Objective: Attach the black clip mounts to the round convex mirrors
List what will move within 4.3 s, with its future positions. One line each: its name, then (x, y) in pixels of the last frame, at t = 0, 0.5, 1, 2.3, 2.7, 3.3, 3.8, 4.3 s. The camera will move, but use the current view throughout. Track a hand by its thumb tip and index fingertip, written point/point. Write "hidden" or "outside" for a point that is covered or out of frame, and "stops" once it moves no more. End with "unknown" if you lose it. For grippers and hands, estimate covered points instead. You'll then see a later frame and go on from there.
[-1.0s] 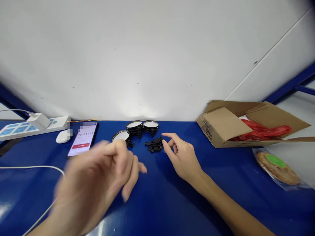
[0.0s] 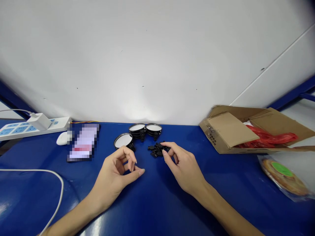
left hand: (146, 168)/(133, 167) (151, 173)/(145, 156) (147, 166)/(141, 152) (148, 161)/(141, 165) (144, 156)/(139, 165) (143, 155)/(138, 162) (136, 150)/(139, 161) (137, 152)/(139, 164)
right hand: (164, 150)/(160, 146) (164, 151)/(160, 148) (165, 150)/(160, 147) (168, 149)/(162, 149) (167, 150)/(162, 150) (166, 150)/(161, 152) (165, 151)/(160, 152) (165, 139)/(163, 137)

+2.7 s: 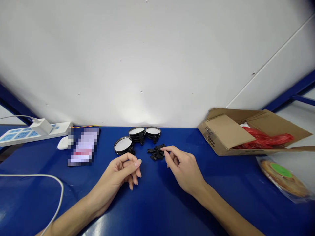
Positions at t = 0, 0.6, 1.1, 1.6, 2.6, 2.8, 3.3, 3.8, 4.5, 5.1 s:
round convex mirror with black rim: (153, 132) (153, 132) (153, 132) (153, 132) (149, 141) (137, 168) (136, 169) (135, 167) (132, 164) (135, 166)
black plastic clip mount: hidden hidden hidden hidden hidden hidden hidden (160, 153) (158, 164) (157, 165)
left hand: (143, 159)/(138, 168) (142, 158)/(137, 165) (135, 153)/(139, 164) (136, 155)/(138, 167) (135, 153)/(142, 161) (146, 163)/(144, 163) (147, 164)/(141, 165) (145, 165)/(140, 163) (142, 160)/(141, 159) (145, 163)/(144, 165)
right hand: (166, 152)/(161, 153) (165, 153)/(160, 155) (164, 153)/(159, 155) (163, 141)/(162, 140) (163, 145)/(164, 149) (153, 171)/(153, 169) (164, 150)/(160, 144) (159, 155)/(159, 153) (152, 169)/(155, 163) (154, 168)/(154, 164)

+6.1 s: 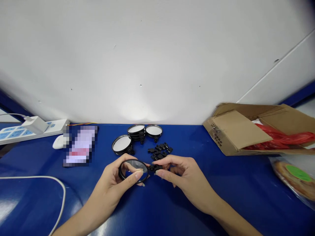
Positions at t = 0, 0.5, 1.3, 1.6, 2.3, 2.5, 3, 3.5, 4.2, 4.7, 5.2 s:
round convex mirror with black rim: (134, 171) (134, 174) (135, 178) (135, 178) (135, 178) (135, 177) (137, 174) (142, 175) (140, 174) (139, 176) (140, 177)
black plastic clip mount: (157, 168) (156, 170) (156, 174) (156, 173) (155, 173) (155, 173) (155, 180) (155, 189) (149, 190) (145, 196) (146, 196)
left hand: (145, 169)/(144, 170) (147, 171)/(145, 174) (145, 172)/(142, 178) (145, 171)/(142, 177) (145, 170)/(145, 173) (145, 168)/(143, 170) (145, 185)/(142, 156) (141, 185)/(140, 160) (142, 187)/(139, 161) (138, 191)/(138, 162) (138, 190)/(139, 162)
right hand: (155, 170)/(152, 166) (154, 172)/(152, 168) (153, 175)/(151, 170) (153, 175)/(151, 170) (150, 178)/(149, 170) (150, 179)/(148, 172) (153, 182)/(157, 183) (152, 189)/(163, 193) (148, 195)/(153, 196) (150, 192)/(152, 200) (167, 155)/(162, 160)

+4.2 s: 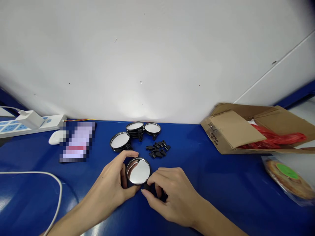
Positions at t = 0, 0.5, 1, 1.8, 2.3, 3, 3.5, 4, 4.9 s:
round convex mirror with black rim: (153, 128) (153, 128) (153, 128) (152, 129) (161, 126) (133, 165) (135, 170) (130, 162) (133, 165)
black plastic clip mount: (147, 187) (143, 193) stops
black plastic clip mount: hidden hidden hidden hidden hidden hidden (157, 156) (158, 155) (155, 170)
left hand: (140, 184)/(137, 158) (136, 188)/(137, 159) (136, 188)/(137, 160) (137, 189)/(139, 160) (137, 189)/(139, 160) (144, 168)/(137, 169) (145, 173)/(140, 172) (137, 160)/(135, 160) (138, 164)/(137, 162)
right hand: (146, 192)/(150, 193) (148, 189)/(150, 197) (165, 153)/(161, 158) (155, 133)/(158, 137) (168, 135)/(170, 140) (154, 163)/(153, 164) (159, 158)/(159, 156) (157, 156)/(160, 156) (147, 177)/(156, 171)

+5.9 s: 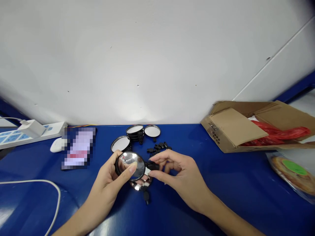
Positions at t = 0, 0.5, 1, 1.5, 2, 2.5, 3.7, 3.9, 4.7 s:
round convex mirror with black rim: (131, 166) (132, 170) (132, 172) (132, 173) (137, 164) (141, 168) (164, 173) (164, 175) (163, 177)
black plastic clip mount: (146, 196) (146, 196) (146, 196) (146, 196) (146, 196) (146, 196) (147, 197) (146, 208) (142, 209)
black plastic clip mount: (154, 166) (153, 169) (153, 172) (152, 176) (155, 175) (148, 192) (167, 192) (168, 195) (165, 199)
left hand: (137, 162)/(134, 166) (138, 164)/(140, 168) (140, 167)/(139, 174) (143, 170)/(140, 173) (141, 167)/(141, 157) (137, 165)/(133, 142) (135, 192)/(145, 156) (133, 199)/(147, 159) (129, 202)/(147, 158)
right hand: (148, 172)/(149, 164) (151, 173)/(150, 167) (149, 177)/(149, 170) (147, 181)/(146, 176) (150, 178)/(153, 175) (148, 209)/(144, 155) (167, 211)/(148, 166) (168, 214)/(148, 167) (164, 224)/(147, 170)

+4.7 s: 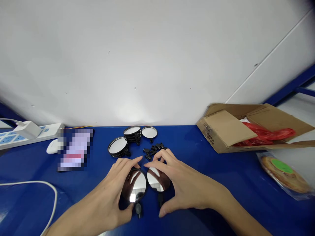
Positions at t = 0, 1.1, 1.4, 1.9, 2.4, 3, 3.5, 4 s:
round convex mirror with black rim: (149, 132) (149, 132) (149, 132) (149, 132) (159, 133) (166, 130) (133, 166) (127, 163)
left hand: (126, 204)/(144, 160) (126, 203)/(144, 160) (127, 201)/(144, 161) (128, 203)/(145, 163) (128, 201)/(144, 161) (133, 193)/(142, 163) (135, 169)/(140, 161) (133, 164)/(132, 162)
right hand: (160, 224)/(143, 171) (158, 155)/(155, 146) (151, 154)/(149, 145) (152, 148)/(150, 142) (166, 138)/(162, 138) (175, 133)/(173, 132) (154, 169)/(156, 170) (168, 148)/(165, 150)

